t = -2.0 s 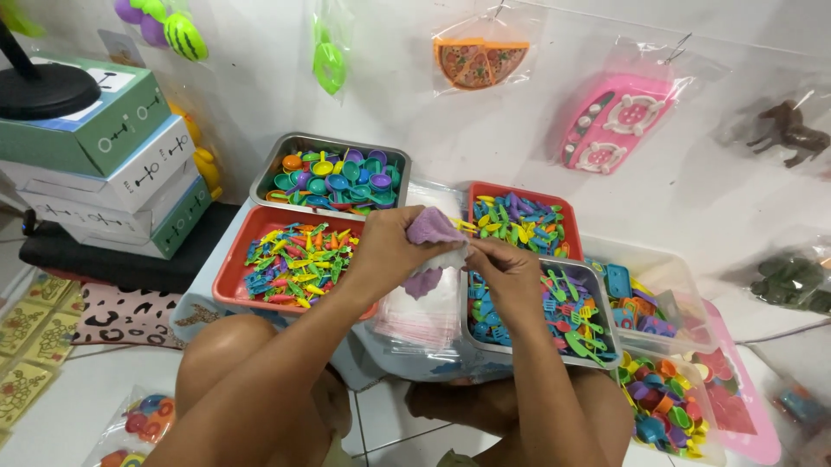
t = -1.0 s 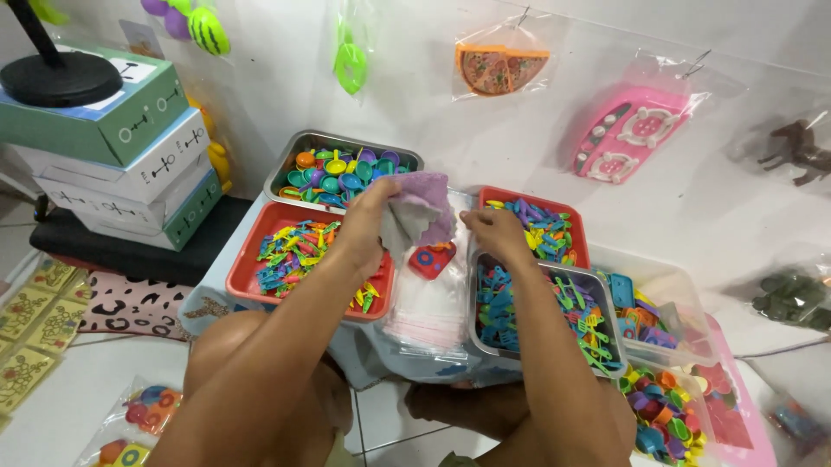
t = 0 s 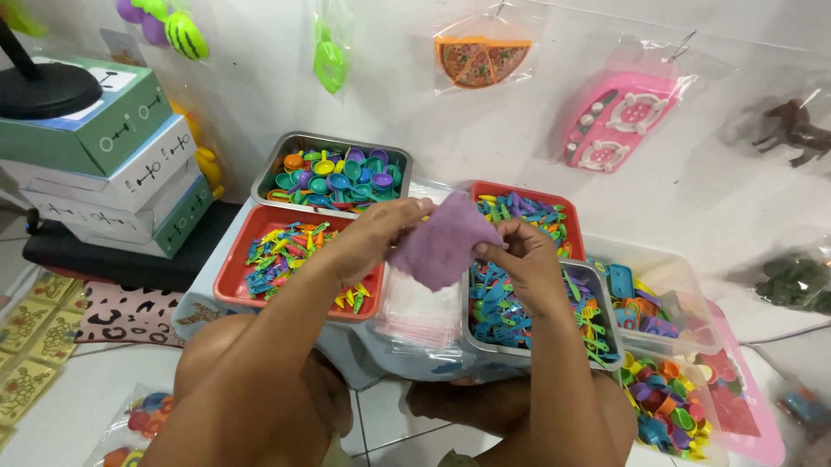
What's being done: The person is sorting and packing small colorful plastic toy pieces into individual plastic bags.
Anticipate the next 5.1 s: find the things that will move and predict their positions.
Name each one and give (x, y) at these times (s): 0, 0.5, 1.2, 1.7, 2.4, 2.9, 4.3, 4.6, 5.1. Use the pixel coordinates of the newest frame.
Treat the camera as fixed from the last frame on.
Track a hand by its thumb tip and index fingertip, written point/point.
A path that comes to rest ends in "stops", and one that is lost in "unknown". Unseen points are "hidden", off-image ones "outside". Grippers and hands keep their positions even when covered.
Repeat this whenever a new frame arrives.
purple cloth: (445, 241) (453, 262) (422, 240) (406, 226) (410, 210) (439, 237) (441, 250) (438, 244) (447, 241)
pair of green toy utensils: hidden hidden hidden hidden (532, 226) (452, 229) (465, 240) (458, 242) (476, 215)
left hand: (427, 207)/(439, 212) (447, 263)/(453, 228) (427, 227)/(418, 229) (416, 214)/(408, 218) (419, 214)/(410, 219) (419, 203)/(446, 224) (450, 246)/(451, 224) (446, 226)/(449, 234) (439, 236)/(455, 221)
right hand: (474, 251)/(492, 244) (478, 253)/(488, 248) (519, 222)/(527, 210) (518, 245)/(523, 239) (518, 230)/(526, 228) (455, 239)/(465, 234) (464, 235)/(473, 216) (457, 249)/(460, 235) (484, 228)/(487, 223)

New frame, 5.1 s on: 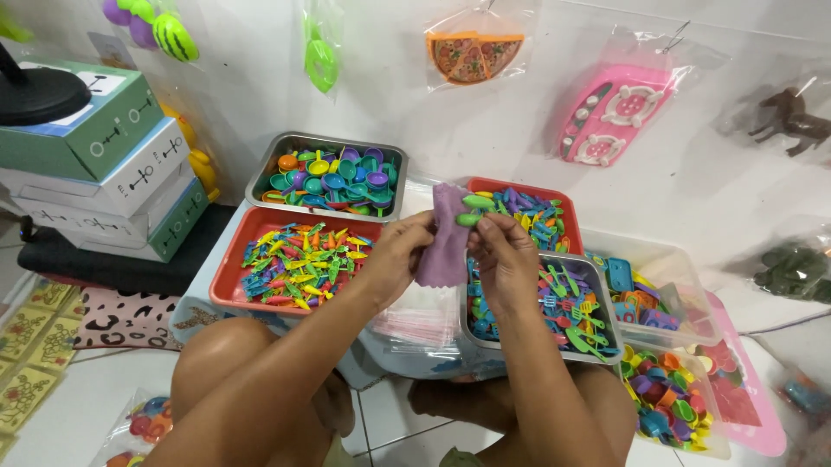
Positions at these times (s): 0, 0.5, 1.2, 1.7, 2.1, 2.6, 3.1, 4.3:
purple cloth: (445, 237) (437, 245) (383, 211) (437, 237) (516, 217) (513, 218) (498, 217) (469, 229)
pair of green toy utensils: (474, 210) (454, 217) (440, 246) (429, 287) stops
left hand: (438, 232)/(453, 217) (453, 238)/(434, 225) (375, 173)/(378, 184) (432, 230)/(441, 225) (363, 185)/(359, 186) (381, 173)/(378, 169) (449, 212)/(449, 201) (432, 219)/(441, 195)
right hand: (483, 223)/(486, 217) (456, 238)/(455, 229) (444, 258)/(447, 250) (495, 225)/(461, 202) (538, 217)/(530, 204) (521, 212)/(526, 203) (506, 216)/(514, 207) (481, 235)/(474, 235)

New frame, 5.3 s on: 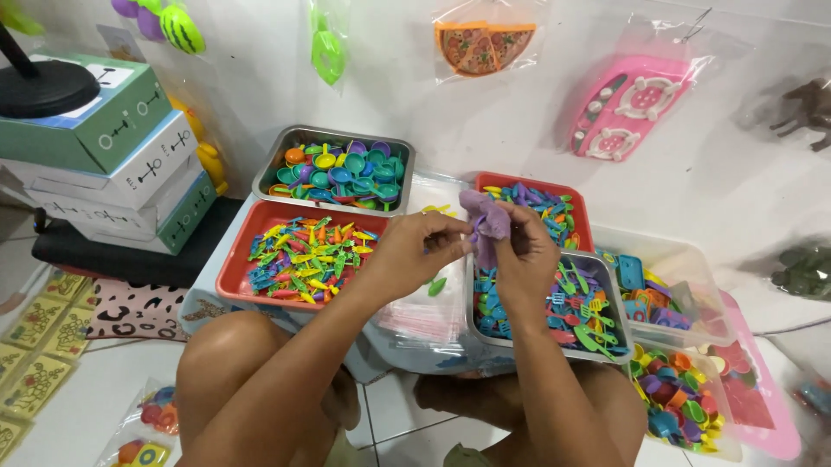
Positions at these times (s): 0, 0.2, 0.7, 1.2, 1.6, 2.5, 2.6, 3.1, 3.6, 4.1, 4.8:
purple cloth: (486, 226) (468, 234) (470, 244) (470, 227) (471, 247) (528, 237) (518, 239) (473, 245) (439, 241) (411, 268) (411, 270)
purple toy pan: (473, 235) hidden hidden hidden hidden (425, 259) stops
small green toy fork: hidden hidden hidden hidden hidden hidden hidden hidden (347, 248) (375, 248) (411, 247)
left hand: (463, 248)/(469, 235) (444, 243)/(452, 233) (456, 231)/(455, 228) (452, 231)/(454, 224) (459, 251)/(455, 249) (416, 262)/(414, 249) (404, 250)/(402, 238) (347, 265)/(341, 253) (348, 245)/(347, 239) (395, 257)/(393, 246) (403, 258)/(397, 253)
right hand: (492, 223)/(493, 208) (468, 230)/(467, 212) (480, 226)/(470, 220) (463, 226)/(473, 205) (471, 244)/(469, 233) (571, 237)/(552, 222) (542, 237)/(533, 223) (491, 232)/(507, 253) (466, 236)/(457, 230) (408, 262)/(415, 244) (410, 261)/(417, 250)

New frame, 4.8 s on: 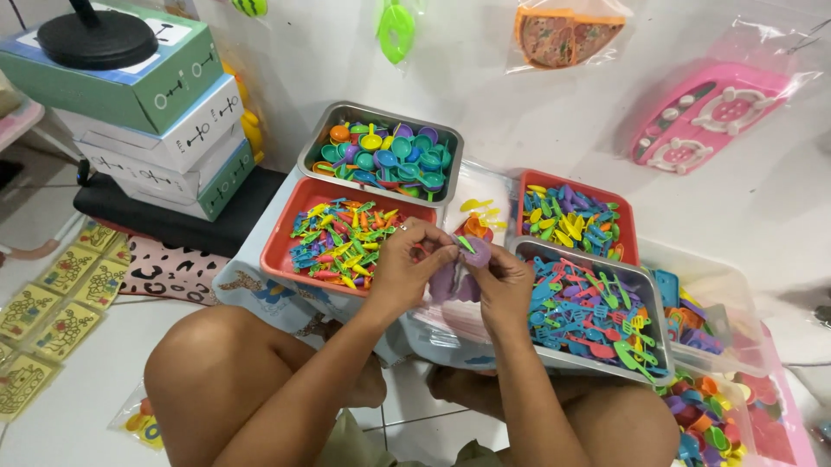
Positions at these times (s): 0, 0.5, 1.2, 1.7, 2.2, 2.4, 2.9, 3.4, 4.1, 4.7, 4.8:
purple cloth: (462, 267) (570, 253) (525, 178) (519, 189) stops
small green toy fork: (465, 244) hidden hidden (453, 274) stops
clear plastic bag: hidden hidden hidden (461, 303) (461, 303) (461, 303) (468, 296) (473, 284) (477, 250) (450, 281) (461, 266)
left hand: (458, 254)/(451, 249) (460, 244)/(461, 243) (467, 274)/(467, 267) (444, 266)/(448, 260) (446, 272)/(451, 262) (446, 273)/(451, 261) (436, 281)/(466, 258) (457, 272)/(457, 268) (470, 202)/(473, 196) (472, 222)/(487, 214) (408, 179)/(467, 187)
right hand: (461, 257)/(469, 247) (630, 239)/(599, 230) (545, 169)/(549, 161) (482, 289)/(483, 282) (473, 296)/(480, 290) (473, 304)/(479, 299) (483, 284)/(484, 282) (476, 278)/(475, 263) (484, 258)/(486, 256) (465, 275)/(460, 272) (472, 252)/(470, 258)

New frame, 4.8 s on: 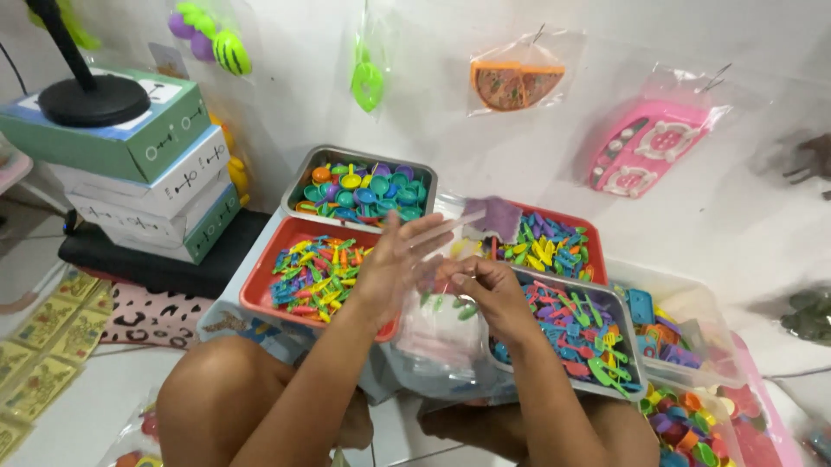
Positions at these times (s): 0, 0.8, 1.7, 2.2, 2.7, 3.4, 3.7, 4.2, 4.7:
clear plastic bag: (439, 288) (457, 290) (418, 279) (428, 275) (427, 277) (461, 318) stops
red toy stove with blue burners: hidden hidden (428, 271) (442, 277) (496, 230) (519, 257) (510, 262) (502, 270) (495, 277)
left hand: (385, 211)/(441, 215) (459, 264)/(461, 255) (402, 231)/(410, 228) (406, 234)/(414, 231) (415, 241)/(423, 236) (469, 300)/(473, 290) (465, 299)/(470, 289) (470, 297)/(472, 288) (472, 302)/(473, 288)
right hand: (449, 275)/(448, 280) (470, 267)/(486, 245) (423, 297)/(425, 255) (437, 276)/(432, 252) (498, 229)/(503, 211) (540, 260)/(550, 231) (528, 262)/(537, 235) (511, 263)/(523, 236) (501, 261)/(506, 238)

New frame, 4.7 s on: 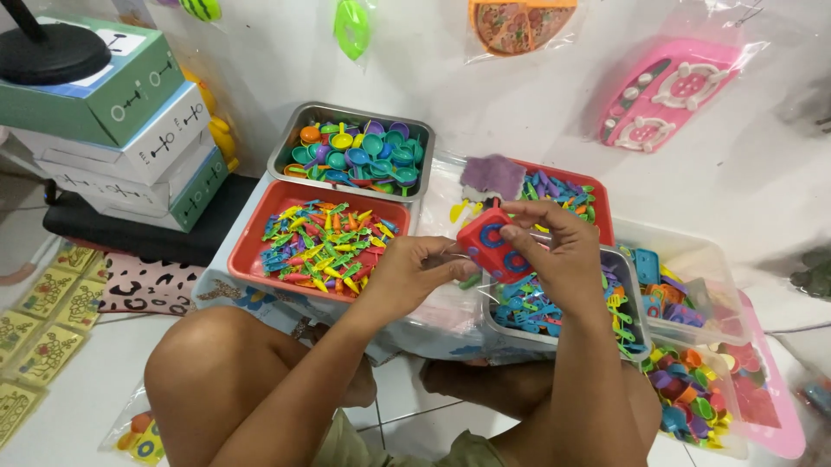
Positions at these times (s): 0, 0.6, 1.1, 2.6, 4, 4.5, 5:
clear plastic bag: (457, 293) (462, 287) (466, 263) (463, 280) (453, 277) (448, 268) (439, 270)
red toy stove with blue burners: (496, 245) (478, 259) (472, 237) (465, 293) (445, 281) (441, 291) (433, 314)
left hand: (472, 272)/(472, 257) (470, 259)/(474, 250) (461, 228)/(463, 215) (469, 258)/(474, 255) (464, 248)/(467, 238) (456, 239)/(460, 227) (450, 234)/(453, 221)
right hand: (503, 227)/(508, 203) (483, 240)/(482, 233) (486, 238)/(494, 211) (484, 276)/(489, 261) (461, 288)/(466, 275) (461, 286)/(461, 275) (449, 305)/(442, 293)

